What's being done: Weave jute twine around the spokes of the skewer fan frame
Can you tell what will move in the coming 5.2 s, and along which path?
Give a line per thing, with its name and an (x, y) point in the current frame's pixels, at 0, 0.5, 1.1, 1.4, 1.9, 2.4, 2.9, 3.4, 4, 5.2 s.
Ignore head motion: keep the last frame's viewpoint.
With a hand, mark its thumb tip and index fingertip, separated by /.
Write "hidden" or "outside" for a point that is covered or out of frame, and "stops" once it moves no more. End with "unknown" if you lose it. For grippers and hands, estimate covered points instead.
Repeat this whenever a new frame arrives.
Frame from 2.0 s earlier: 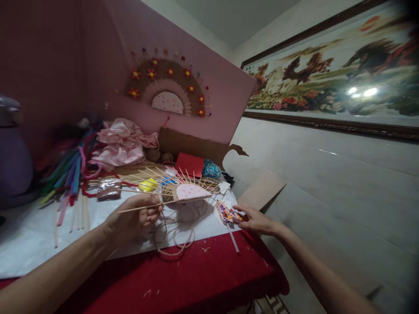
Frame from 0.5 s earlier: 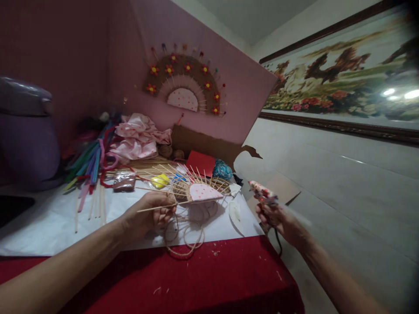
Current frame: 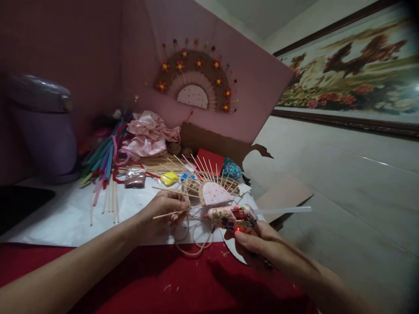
floral hot glue gun: (234, 219) (228, 218) (220, 217) stops

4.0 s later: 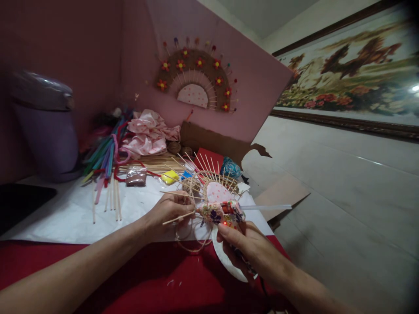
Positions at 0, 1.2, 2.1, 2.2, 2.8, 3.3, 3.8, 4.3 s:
floral hot glue gun: (222, 214) (222, 214) (223, 214) (224, 215) (230, 211) (247, 207) (230, 248) (264, 233)
small white plate: (230, 256) (230, 256) (230, 256) (230, 256) (230, 256) (230, 256) (220, 246) hidden
right hand: (219, 224)/(224, 252) (219, 224)/(219, 246) (220, 225)/(220, 245) (221, 225)/(221, 246) (226, 220)/(220, 235) (238, 218)/(241, 243) (225, 271)/(230, 254) (264, 240)/(264, 227)

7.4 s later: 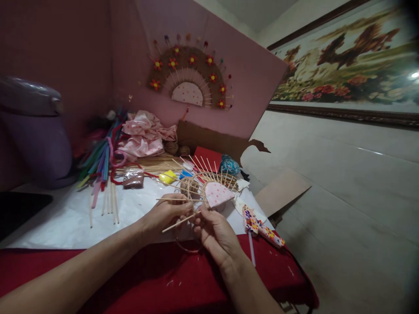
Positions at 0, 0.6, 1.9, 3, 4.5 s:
skewer fan frame with pink dotted center: (214, 190) (218, 191) (223, 188) (220, 193) (219, 193)
jute twine: (188, 231) (190, 231) (190, 228) (191, 213) (192, 212)
left hand: (197, 205)/(194, 210) (199, 212)/(197, 215) (171, 189)/(172, 170) (197, 213)/(189, 204) (197, 215)/(191, 215)
right hand: (199, 207)/(201, 209) (203, 205)/(206, 209) (206, 200)/(211, 203) (197, 201)/(198, 203) (196, 203)/(199, 205)

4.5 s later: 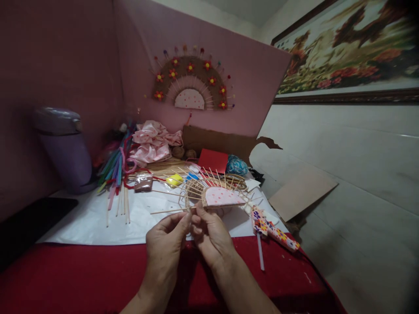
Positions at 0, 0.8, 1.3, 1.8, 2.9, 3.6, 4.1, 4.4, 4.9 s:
skewer fan frame with pink dotted center: (218, 194) (217, 194) (216, 196) (222, 193) (208, 182) (207, 181) (207, 174) (213, 155) (198, 162)
jute twine: (191, 212) (190, 213) (190, 214) (195, 214) (178, 211) (175, 212) (176, 207) (183, 199) (177, 188)
left hand: (195, 215)/(190, 215) (193, 215)/(192, 218) (193, 215)/(192, 218) (198, 217)/(201, 217) (174, 201)/(173, 190) (178, 204)/(176, 202) (180, 199)/(183, 193) (186, 182)/(189, 180) (175, 175)/(180, 171)
right hand: (196, 204)/(200, 206) (196, 206)/(198, 209) (201, 201)/(199, 207) (210, 194)/(203, 200) (197, 191)/(188, 198) (192, 193)/(186, 200) (194, 185)/(188, 195) (203, 169)/(193, 181) (196, 172)/(182, 183)

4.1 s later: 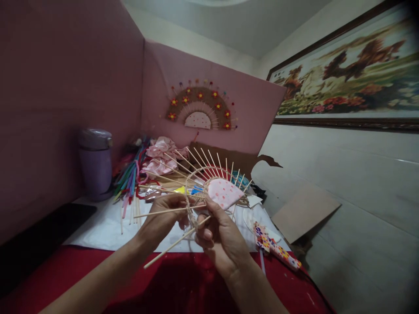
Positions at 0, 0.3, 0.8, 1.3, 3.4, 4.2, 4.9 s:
skewer fan frame with pink dotted center: (218, 188) (223, 173) (208, 177) (207, 184) (219, 216) (193, 216) (177, 221)
jute twine: (191, 215) (197, 209) (189, 200) (187, 205) hidden hidden (202, 207)
left hand: (195, 209)/(196, 204) (200, 195)/(202, 193) (188, 188)/(192, 185) (185, 195)/(189, 190) (197, 193)/(198, 199) (181, 186)/(179, 191) unknown
right hand: (208, 197)/(202, 206) (215, 185)/(205, 194) (207, 186)/(194, 195) (201, 193)/(194, 201) unknown

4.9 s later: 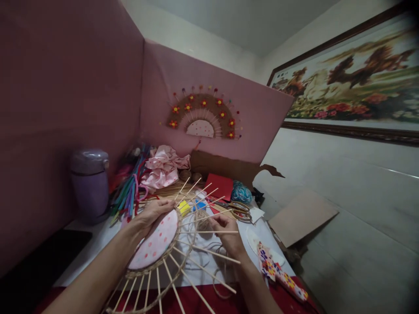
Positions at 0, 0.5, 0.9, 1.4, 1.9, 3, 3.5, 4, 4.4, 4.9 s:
skewer fan frame with pink dotted center: (183, 257) (166, 267) (167, 265) (168, 263) (166, 265) (165, 269) (165, 268) (170, 271) (174, 273) (175, 273)
jute twine: (208, 235) (208, 234) (208, 232) (209, 233) (220, 229) (208, 237) (211, 239) (204, 224) (204, 221) (204, 219)

